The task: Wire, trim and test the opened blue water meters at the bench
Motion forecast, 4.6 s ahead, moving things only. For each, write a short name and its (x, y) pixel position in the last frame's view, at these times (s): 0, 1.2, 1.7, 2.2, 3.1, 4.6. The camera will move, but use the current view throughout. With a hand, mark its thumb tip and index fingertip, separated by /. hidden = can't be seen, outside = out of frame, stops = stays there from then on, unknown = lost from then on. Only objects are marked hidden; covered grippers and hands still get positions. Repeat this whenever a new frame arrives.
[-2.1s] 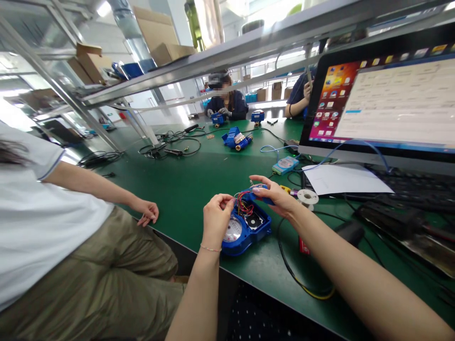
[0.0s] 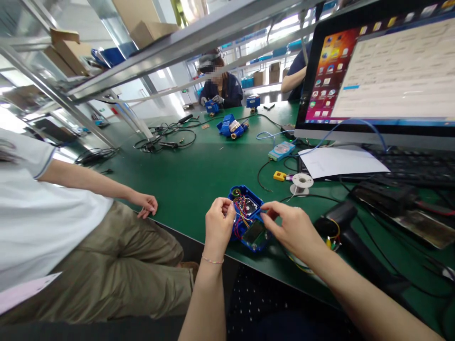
red lighter: (289, 226) (289, 226) (298, 220) (297, 214) (295, 232) (290, 268)
left hand: (232, 204)/(234, 206) (237, 208)/(238, 210) (250, 220)/(250, 224) (268, 238)/(266, 240) (269, 231)/(267, 236) (269, 249)/(269, 256)
right hand: (261, 215)/(257, 212) (244, 205)/(241, 209) (299, 205)/(301, 211) (292, 220)/(292, 218) (289, 212)/(285, 235) (279, 249)/(288, 271)

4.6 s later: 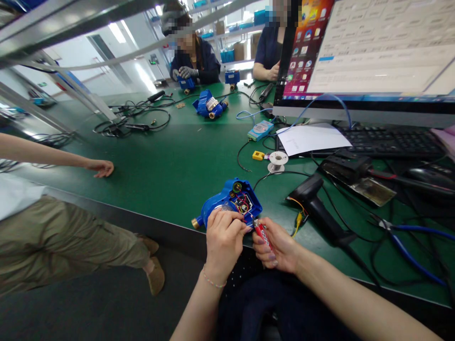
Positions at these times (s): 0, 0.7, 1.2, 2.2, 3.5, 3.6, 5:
right hand: (256, 223)/(262, 240) (258, 224)/(264, 242) (258, 226)/(265, 247) stops

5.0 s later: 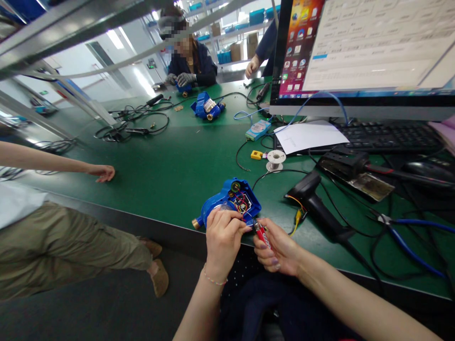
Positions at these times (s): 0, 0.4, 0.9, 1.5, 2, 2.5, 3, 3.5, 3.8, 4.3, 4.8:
blue water meter body: (230, 203) (230, 203) (230, 203) (230, 203) (230, 203) (230, 203) (220, 192) (215, 201) (217, 199) stops
green circuit board with LCD in blue tray: hidden hidden (229, 219) (229, 219) (229, 219) (229, 219) (227, 218) (212, 182) (215, 178) (220, 176) (227, 187)
red lighter: (263, 236) (264, 239) (273, 200) (277, 204) (277, 204) (266, 199) (268, 204) stops
left hand: (247, 224)/(246, 229) (248, 224)/(246, 229) (242, 213)/(244, 206) (221, 195)/(221, 194) (215, 189)/(215, 190) (207, 184)/(208, 179) (204, 189)/(209, 183) (196, 192)/(203, 184) stops
right hand: (257, 222)/(265, 246) (258, 227)/(265, 249) (267, 203)/(268, 198) (230, 196)/(228, 195) (224, 188)/(222, 192) (260, 193)/(258, 193) (219, 230)/(235, 204) (219, 198)/(211, 159) (224, 189)/(211, 154) (230, 188)/(216, 153) (240, 183)/(223, 153)

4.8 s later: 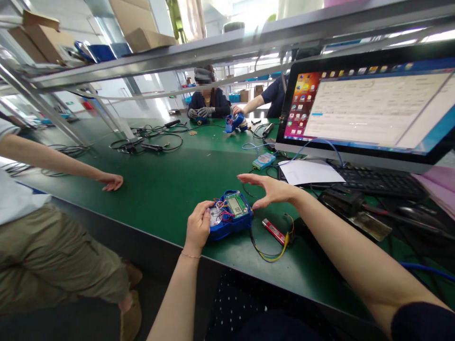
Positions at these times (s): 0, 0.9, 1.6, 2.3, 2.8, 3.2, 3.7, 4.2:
test cable with yellow wires and clips: (286, 241) (283, 242) (289, 245) (251, 274) (242, 259) (242, 248) stops
left hand: (209, 210)/(215, 204) (210, 232)/(214, 227) (213, 225)/(207, 212) (252, 257)/(259, 252) (238, 224)/(240, 224) (238, 217)/(238, 220) stops
right hand: (252, 207)/(238, 178) (298, 244)/(286, 239) (303, 245)/(299, 243) (257, 302)/(249, 309) (283, 291)/(270, 291) (290, 287)/(276, 287) (291, 285)/(279, 285) (296, 286)/(283, 286)

